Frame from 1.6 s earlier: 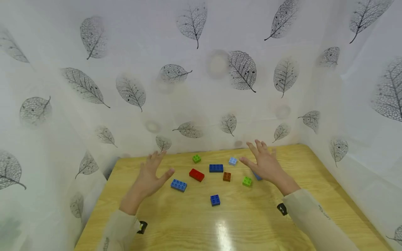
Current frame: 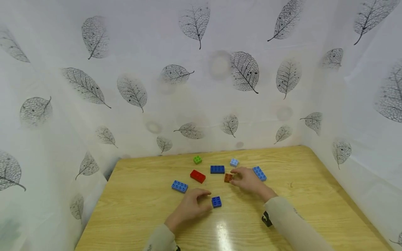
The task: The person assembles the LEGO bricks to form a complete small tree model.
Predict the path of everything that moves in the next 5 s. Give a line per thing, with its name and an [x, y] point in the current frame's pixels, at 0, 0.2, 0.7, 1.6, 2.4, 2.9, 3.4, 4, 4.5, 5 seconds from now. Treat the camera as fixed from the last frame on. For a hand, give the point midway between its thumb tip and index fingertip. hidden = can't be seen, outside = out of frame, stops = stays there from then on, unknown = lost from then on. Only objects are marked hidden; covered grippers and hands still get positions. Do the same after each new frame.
small orange-brown LEGO brick: [228, 178] [228, 178] [227, 178] [225, 181] [216, 197] [216, 200] stops
right hand: [230, 178] [230, 178] [230, 179] [227, 182] [218, 199] [217, 202] [217, 201] [217, 201] [218, 201] [225, 190]

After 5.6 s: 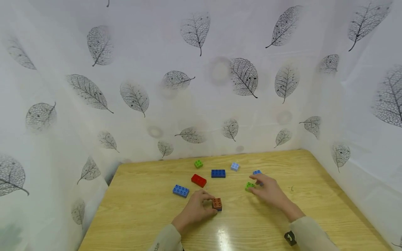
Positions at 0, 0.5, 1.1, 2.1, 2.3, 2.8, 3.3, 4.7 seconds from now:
small lime green LEGO brick: [249, 187] [250, 187] [250, 186] [235, 187] [231, 189] [222, 193] [218, 198] [217, 200]
right hand: [249, 183] [252, 187] [252, 188] [237, 188] [233, 190] [224, 195] [220, 199] [220, 203]

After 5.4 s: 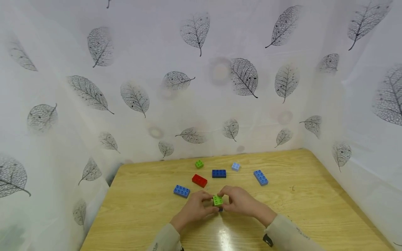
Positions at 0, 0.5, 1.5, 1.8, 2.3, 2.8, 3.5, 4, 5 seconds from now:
long light blue LEGO brick: [182, 191] [182, 191] [182, 191] [182, 192] [182, 192] [183, 192] [192, 191] [202, 193] [211, 199]
left hand: [217, 204] [217, 204] [184, 192] [181, 193] [183, 193] [184, 195] [195, 192] [204, 196] [214, 203]

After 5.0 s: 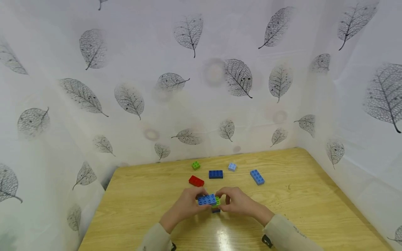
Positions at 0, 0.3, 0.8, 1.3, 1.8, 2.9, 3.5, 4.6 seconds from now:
long light blue LEGO brick: [257, 177] [257, 177] [257, 177] [257, 177] [257, 177] [258, 177] [252, 177] [230, 188]
right hand: [216, 203] [216, 202] [216, 202] [217, 200] [242, 176] [258, 178] [252, 178] [231, 190]

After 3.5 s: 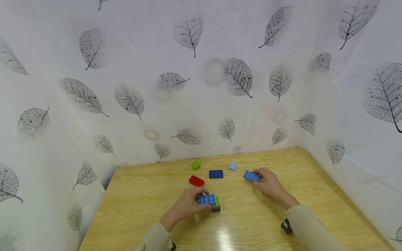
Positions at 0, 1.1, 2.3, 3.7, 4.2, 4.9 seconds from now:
long light blue LEGO brick: [252, 176] [231, 188] [224, 197] stops
left hand: [210, 202] [210, 202] [210, 202] [211, 202] [211, 201] [194, 184]
right hand: [253, 178] [232, 190] [222, 198] stops

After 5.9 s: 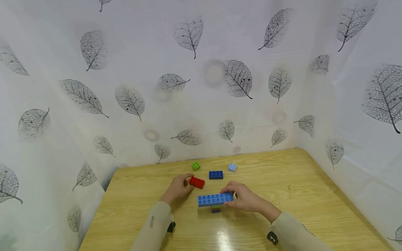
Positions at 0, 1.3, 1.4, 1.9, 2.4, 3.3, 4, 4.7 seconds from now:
long red LEGO brick: [197, 183] [202, 184] [203, 185] [209, 192] [211, 197] stops
left hand: [194, 182] [198, 187] [198, 188] [203, 195] [206, 200] [207, 202] [206, 202] [210, 201]

